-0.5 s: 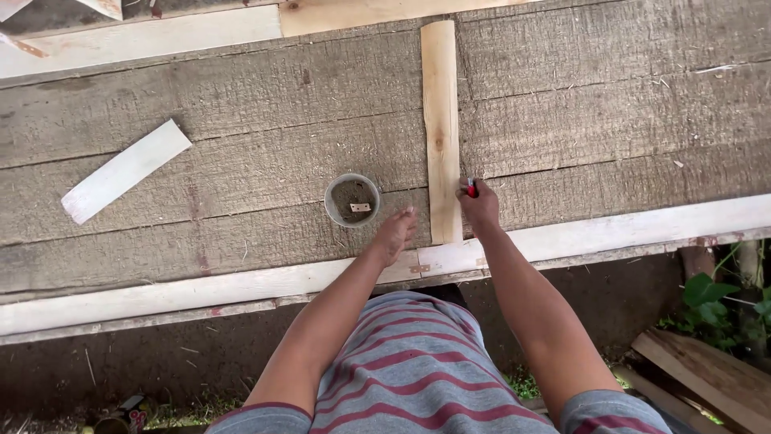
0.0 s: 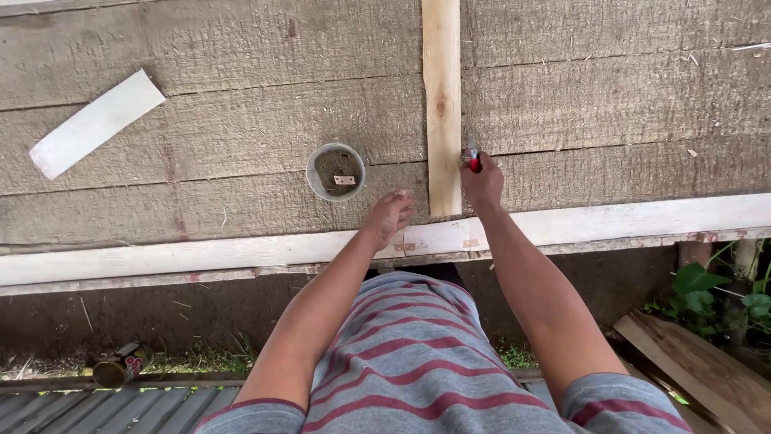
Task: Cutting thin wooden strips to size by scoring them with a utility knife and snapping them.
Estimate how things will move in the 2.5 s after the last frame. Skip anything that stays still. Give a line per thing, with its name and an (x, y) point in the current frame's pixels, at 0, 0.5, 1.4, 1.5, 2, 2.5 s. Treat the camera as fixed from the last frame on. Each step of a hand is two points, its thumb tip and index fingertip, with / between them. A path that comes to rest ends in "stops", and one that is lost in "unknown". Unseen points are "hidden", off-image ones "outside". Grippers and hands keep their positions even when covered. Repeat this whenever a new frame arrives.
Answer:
red utility knife: (475, 163) (462, 168) (387, 172) (362, 176) (340, 187) (352, 206)
tan wooden strip with a knot: (442, 101) (435, 100) (411, 98) stops
left hand: (406, 191)/(408, 190) (418, 187)/(421, 187) (381, 203)/(386, 205) (352, 200)/(358, 205) (306, 194)/(310, 190) (322, 187)/(328, 194)
right hand: (459, 166)/(464, 165) (445, 176)/(454, 174) (377, 177)/(383, 166) (356, 184)/(363, 174) (334, 188)/(337, 187) (335, 188)/(338, 185)

